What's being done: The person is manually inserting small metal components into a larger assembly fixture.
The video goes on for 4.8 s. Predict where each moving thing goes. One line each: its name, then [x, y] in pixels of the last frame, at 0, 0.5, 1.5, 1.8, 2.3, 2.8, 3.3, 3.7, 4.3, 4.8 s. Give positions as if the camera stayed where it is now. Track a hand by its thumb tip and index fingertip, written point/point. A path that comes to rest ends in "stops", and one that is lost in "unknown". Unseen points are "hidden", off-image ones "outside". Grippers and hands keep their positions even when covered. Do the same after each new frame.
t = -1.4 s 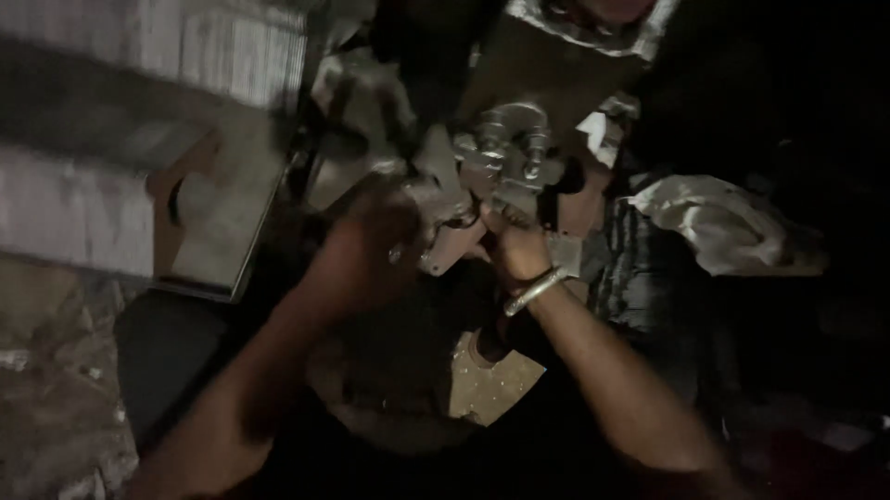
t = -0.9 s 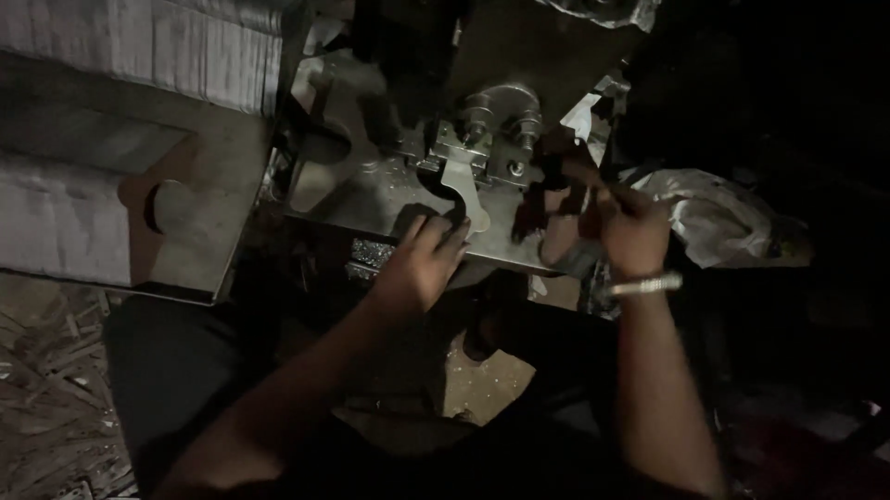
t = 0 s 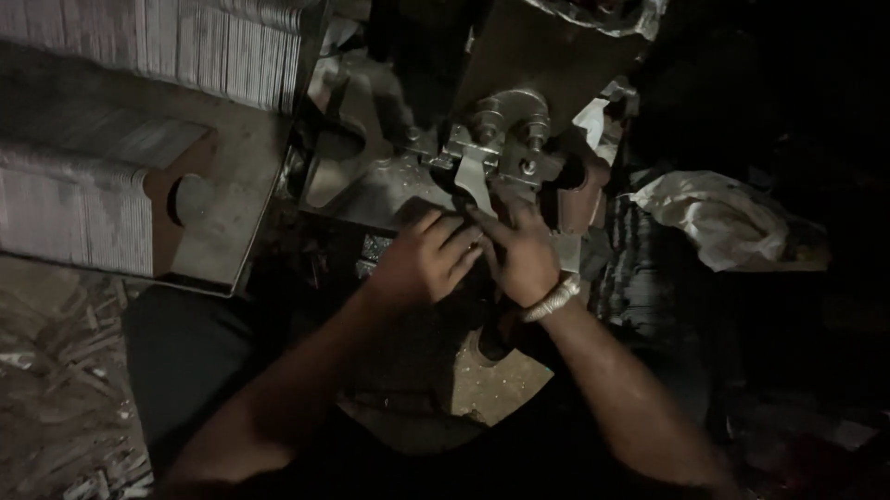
flat notched metal plate: [478, 194] [471, 207] [526, 232] [588, 187] [588, 179] [588, 179] [588, 179] [588, 179] hidden hidden
flat notched metal plate: [367, 139] [362, 134] [472, 202] [478, 191] [478, 197] [459, 235] [469, 210] [465, 208] [582, 208] [581, 178]
flat notched metal plate: hidden hidden [367, 142] [367, 142] [367, 142] [367, 142] [363, 139] [361, 143] [475, 197] [472, 191]
left hand: [472, 259]/[475, 227] [352, 185]/[352, 145] [459, 265]/[467, 233] [470, 252]/[474, 221] [466, 260]/[473, 238] [448, 259]/[447, 218] [354, 186]/[346, 158] [372, 203]/[374, 184] [469, 254]/[468, 220] [469, 257]/[468, 226]
right hand: [486, 242]/[475, 207] [481, 194]/[468, 205] [550, 240]/[544, 229] [602, 174]/[610, 172] [544, 208]/[538, 186] [479, 265]/[472, 250] [480, 189]/[469, 200] [480, 192]/[464, 202] [609, 195]/[617, 189] [564, 187]/[568, 176]

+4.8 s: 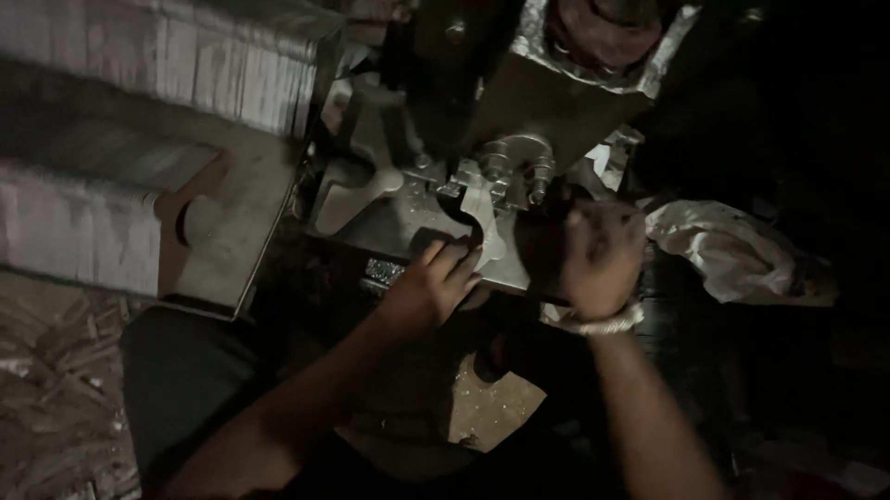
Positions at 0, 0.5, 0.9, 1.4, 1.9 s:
flat notched metal plate: [483, 218] [486, 241] [481, 236] [477, 233] [530, 270]
flat notched metal plate: [378, 167] [378, 167] [374, 162] [371, 161] [487, 233]
left hand: [477, 284]/[477, 252] [472, 296]/[472, 263] [362, 209]/[358, 176] [371, 224]/[375, 204] [470, 292]/[475, 260]
right hand: [575, 218]/[580, 207] [491, 284]/[481, 249] [494, 230]/[480, 241] [490, 220]/[475, 227] [551, 261]/[552, 257]

